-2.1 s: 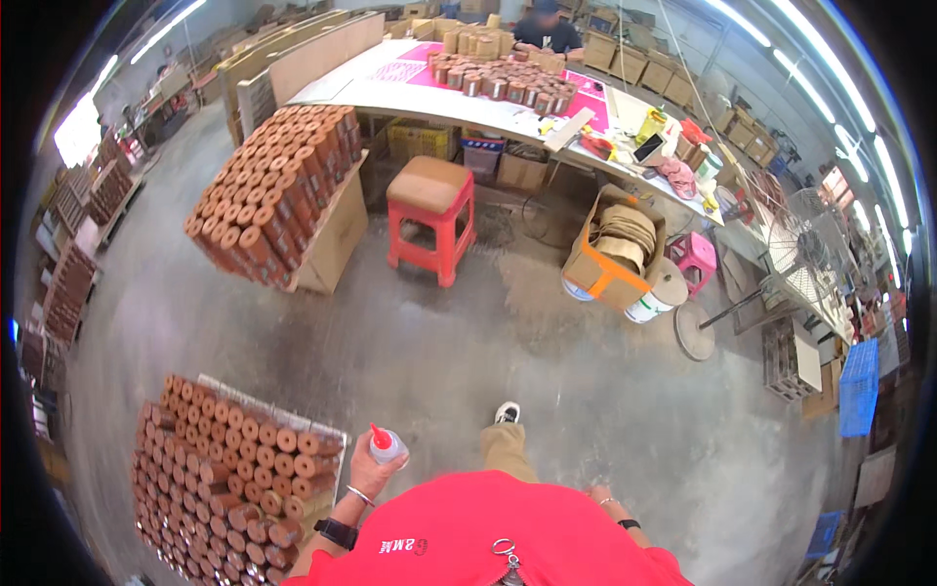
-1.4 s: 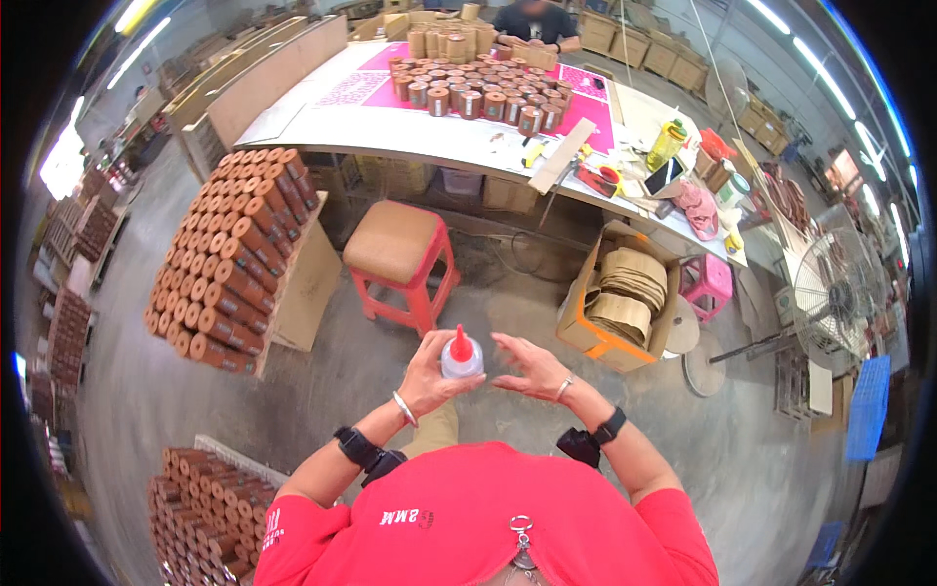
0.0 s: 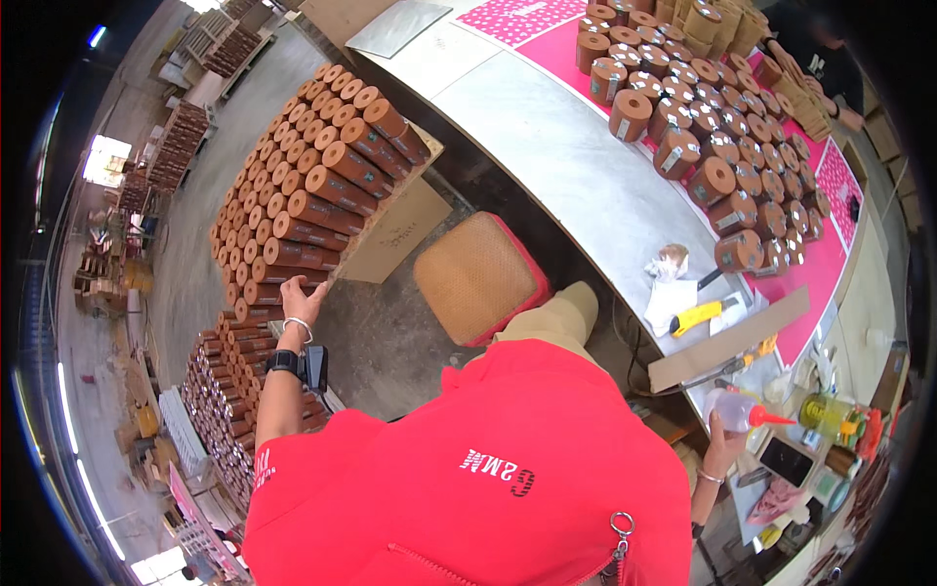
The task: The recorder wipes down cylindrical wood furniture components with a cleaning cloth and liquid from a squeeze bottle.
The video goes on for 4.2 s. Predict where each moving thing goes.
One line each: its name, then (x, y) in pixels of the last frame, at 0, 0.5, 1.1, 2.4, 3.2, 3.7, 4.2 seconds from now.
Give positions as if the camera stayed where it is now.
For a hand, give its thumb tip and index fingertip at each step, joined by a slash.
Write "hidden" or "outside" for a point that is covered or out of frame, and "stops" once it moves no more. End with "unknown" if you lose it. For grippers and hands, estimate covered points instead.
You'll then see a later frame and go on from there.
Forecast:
clear squeeze bottle with red nozzle: (736, 413) (731, 397) (629, 326) (664, 231) (663, 232) (663, 226) (681, 232)
left hand: (326, 283)/(304, 277) (371, 174)/(355, 164) (482, 142)/(486, 126) (440, 219)/(444, 211) (446, 217)/(449, 211) (433, 209)/(437, 202) (451, 171)/(457, 159)
right hand: (715, 414)/(739, 399) (703, 408)/(729, 408) (620, 342)/(653, 353) (648, 245)/(688, 271) (642, 257)/(682, 280) (641, 263)/(679, 277) (664, 243)/(700, 258)

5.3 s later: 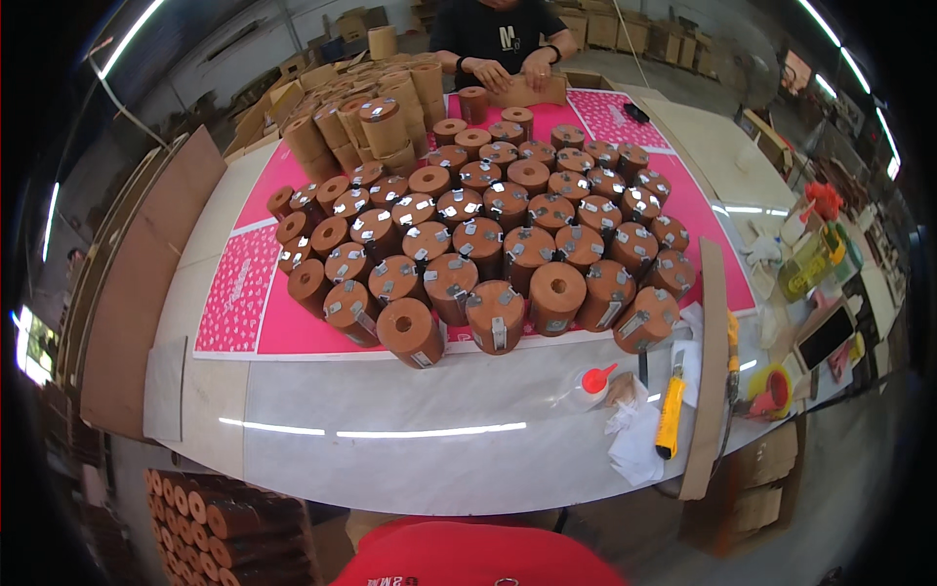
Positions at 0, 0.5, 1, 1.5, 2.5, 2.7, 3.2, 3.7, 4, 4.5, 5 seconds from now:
brown wooden cylinder with center hole: (411, 331) (411, 331) (412, 327) (404, 384) (399, 434) (402, 434) (405, 433) (405, 434) (407, 433) (424, 429) (401, 427)
left hand: (347, 551)/(344, 540) (355, 557)/(352, 544) (319, 493)/(317, 468) (366, 466)/(349, 415) (435, 460)/(398, 402) (435, 460)/(399, 402) (439, 459)/(400, 401) (438, 459)/(400, 404) (437, 459)/(398, 403) (438, 461)/(403, 405) (424, 459)/(393, 410)
right hand: (596, 539)/(599, 534) (560, 503)/(563, 476) (433, 369)/(451, 310) (407, 407)/(413, 344) (397, 427)/(392, 419) (399, 425)/(393, 415) (398, 425)/(391, 414) (394, 430)/(388, 423) (399, 423)/(394, 416) (459, 439)/(456, 441) (626, 415)/(638, 402)

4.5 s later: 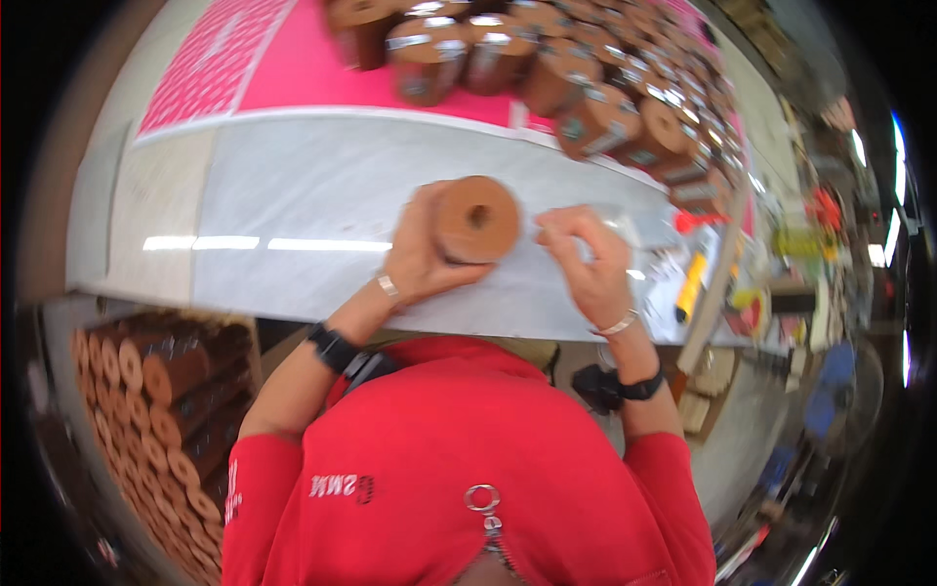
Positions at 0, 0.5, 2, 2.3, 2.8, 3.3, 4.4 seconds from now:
brown wooden cylinder with center hole: (474, 221) (429, 217) (441, 191) stops
stained white cleaning cloth: (660, 268) (665, 257) (604, 269) (582, 256) (579, 251) (565, 256) (550, 264)
left hand: (483, 266)/(455, 185) (450, 263)/(422, 195) (585, 285)/(587, 251) (564, 259)/(556, 245) (563, 234)/(553, 213) (552, 271)/(542, 242) (512, 210)/(527, 211)
right hand: (550, 238)/(546, 240) (661, 266)/(673, 258) (631, 253)/(608, 245) (594, 258)/(582, 244) (601, 239)/(584, 254) (584, 220)/(563, 235) (592, 276)/(586, 250)

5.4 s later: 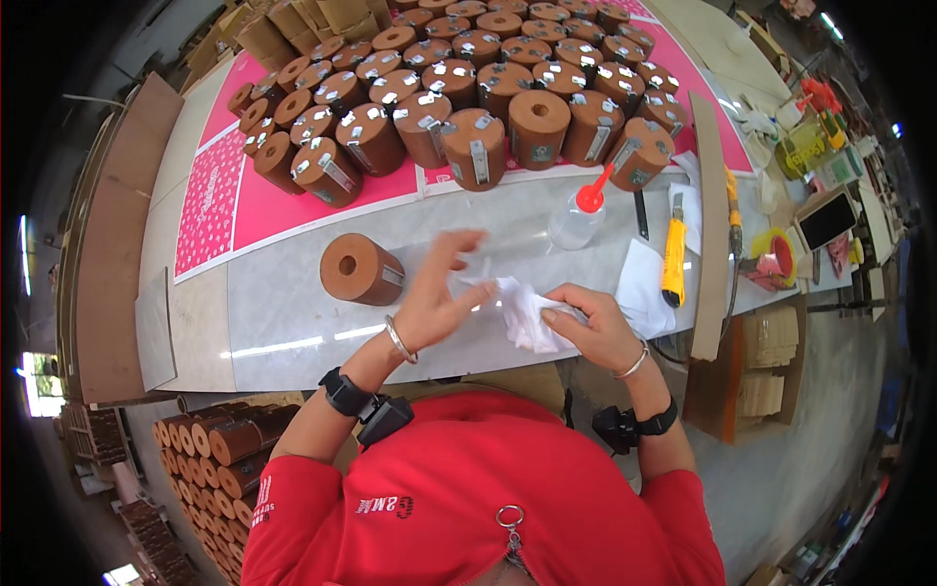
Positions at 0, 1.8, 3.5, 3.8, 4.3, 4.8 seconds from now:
clear squeeze bottle with red nozzle: (578, 217) (578, 217) (547, 232) (543, 227) (536, 222) (547, 234)
stained white cleaning cloth: (531, 315) (601, 298) (628, 301) (624, 294) (618, 290) (639, 282)
left hand: (485, 278)/(479, 239) (564, 276)/(548, 247) (490, 242)/(535, 200) (486, 240)/(532, 196) (481, 238)/(524, 194) (528, 256)/(538, 208)
right hand: (545, 316)/(543, 310) (597, 288)/(594, 268) (642, 282)/(621, 268) (637, 276)/(617, 262) (632, 272)/(612, 259) (660, 261)/(639, 243)

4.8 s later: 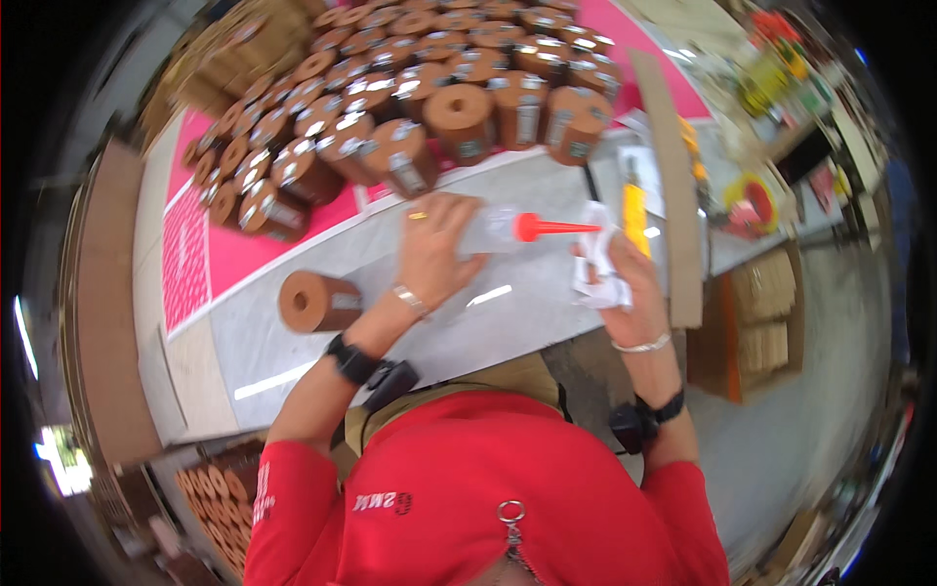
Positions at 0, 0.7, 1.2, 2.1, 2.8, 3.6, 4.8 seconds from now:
brown wooden cylinder with center hole: (319, 302) (319, 302) (311, 302) (334, 303) (351, 293) (366, 291) (361, 298)
stained white cleaning cloth: (599, 261) (594, 254) (509, 263) (492, 279) (320, 313) (330, 305) (348, 324)
left hand: (482, 252)/(481, 203) (425, 323)/(406, 275) (336, 320)/(291, 280) (379, 320)/(348, 278) (395, 329)/(357, 276) (407, 327)/(355, 273) (403, 324)/(357, 272)
right hand: (616, 236)/(594, 219) (615, 244)/(590, 220) (518, 245)/(504, 221) (481, 277)/(481, 236) (345, 323)/(316, 306) (351, 310)/(325, 295) (371, 329)/(342, 312)

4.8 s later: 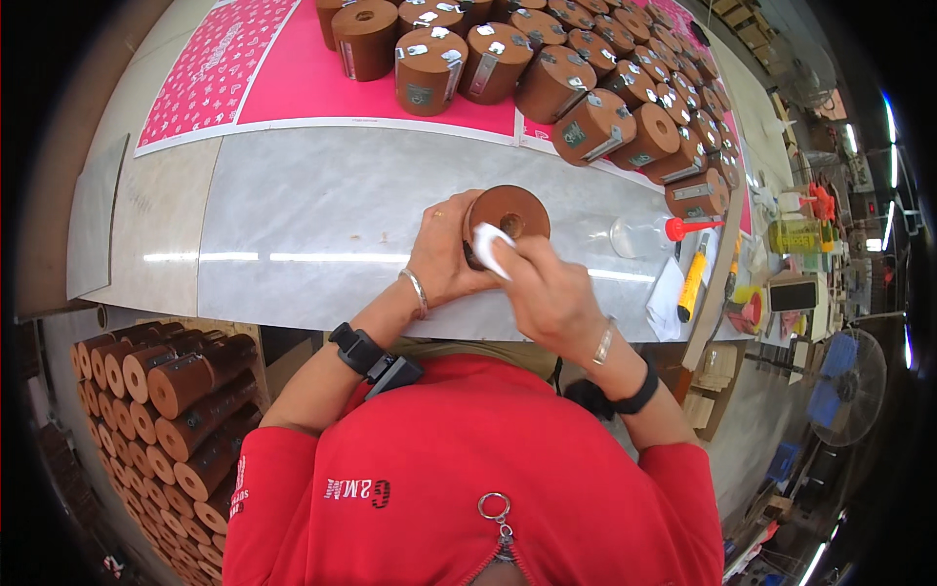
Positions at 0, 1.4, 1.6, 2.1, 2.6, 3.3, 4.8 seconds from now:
brown wooden cylinder with center hole: (505, 227) (491, 207) (486, 209) (475, 217) (493, 222) (504, 228) (510, 227)
stained white cleaning cloth: (492, 249) (551, 218) (541, 203) (526, 198) (484, 210) (467, 237) (498, 223)
left hand: (508, 272)/(482, 194) (504, 257)/(470, 176) (493, 256)/(454, 174) (476, 268)/(439, 197) (477, 268)/(455, 199) (478, 275)/(462, 206) (484, 274)/(473, 203)
right hand: (515, 267)/(503, 234) (561, 216)/(565, 194) (541, 209)/(546, 187) (519, 217)/(524, 189) (495, 230)/(495, 206) (504, 240)/(502, 218) (512, 243)/(512, 214)

